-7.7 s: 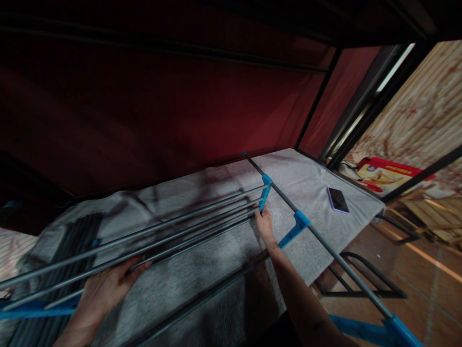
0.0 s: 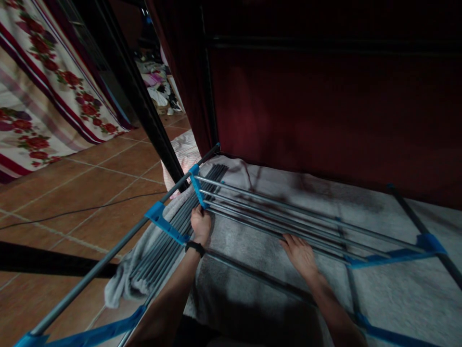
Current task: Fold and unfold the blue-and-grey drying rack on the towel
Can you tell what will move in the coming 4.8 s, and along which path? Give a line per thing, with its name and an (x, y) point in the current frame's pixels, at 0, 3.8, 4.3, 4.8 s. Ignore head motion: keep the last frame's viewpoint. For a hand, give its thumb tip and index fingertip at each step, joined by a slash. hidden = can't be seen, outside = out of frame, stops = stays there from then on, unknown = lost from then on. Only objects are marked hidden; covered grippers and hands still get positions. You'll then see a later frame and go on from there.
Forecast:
blue-and-grey drying rack: (263, 253) (282, 261) (280, 262) (272, 260)
left hand: (204, 213)/(206, 205) (217, 191)/(205, 180) (213, 182)/(213, 177) (214, 182)/(215, 179)
right hand: (282, 242)/(281, 241) (358, 257)/(356, 233) (320, 217)/(320, 219) (317, 220)/(322, 224)

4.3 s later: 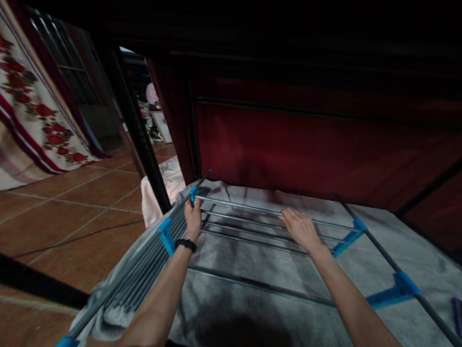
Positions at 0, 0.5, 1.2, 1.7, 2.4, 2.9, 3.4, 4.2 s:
blue-and-grey drying rack: (256, 260) (250, 259) (251, 259) (252, 257) (257, 257) (257, 252) (264, 248) (268, 252)
right hand: (281, 218)/(283, 221) (280, 220)/(285, 224) (281, 218)/(285, 224) (280, 218)/(285, 225) (278, 217)/(282, 223) (276, 215)/(280, 216) (300, 224)/(297, 216) (350, 238)/(346, 229)

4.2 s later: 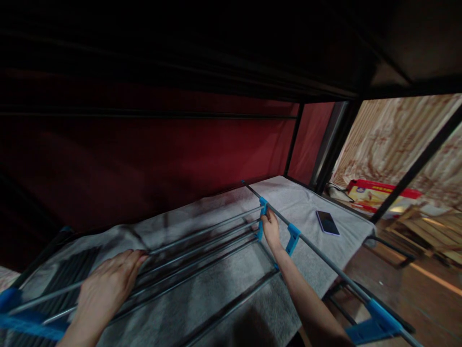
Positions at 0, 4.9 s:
right hand: (263, 216)/(259, 211) (253, 300)/(245, 300)

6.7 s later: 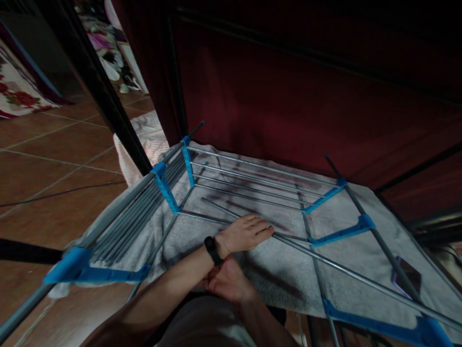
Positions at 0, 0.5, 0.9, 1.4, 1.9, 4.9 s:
grey metal rod: (296, 247) (293, 246) (276, 235) (249, 222) (243, 231) (247, 231)
left hand: (265, 235)/(272, 232) (257, 236)/(268, 233) (249, 231)/(260, 227) (247, 226)/(251, 221) (245, 235)/(250, 233) (218, 224)/(225, 222)
right hand: (210, 249)/(201, 258) (208, 250)/(197, 257) (205, 249)/(191, 262) (212, 249)/(206, 254) (274, 248)/(271, 247) (298, 254)/(295, 245)

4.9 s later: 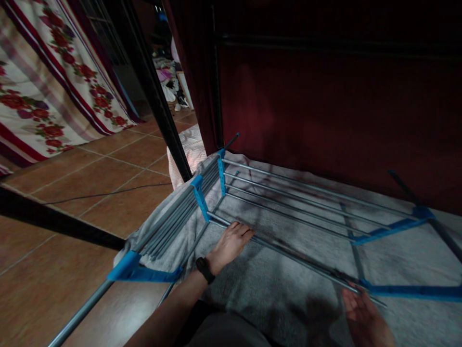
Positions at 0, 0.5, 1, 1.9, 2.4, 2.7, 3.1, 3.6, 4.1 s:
grey metal rod: (278, 251) (277, 251) (278, 249) (283, 243) stops
left hand: (247, 237)/(254, 236) (249, 239)/(255, 235) (266, 248)/(277, 244) (346, 258)/(353, 260) (371, 282)/(375, 279) (369, 282)/(371, 283) (371, 279)/(371, 280) (375, 280)/(370, 280) (378, 281)/(373, 282)
right hand: (345, 296)/(339, 282) (348, 296)/(342, 282) (362, 288)/(359, 286) (375, 278)/(366, 281) (366, 274)/(363, 275) (360, 279)/(353, 283) (381, 291)/(388, 276) (378, 284)/(376, 274) (377, 283)/(375, 273)

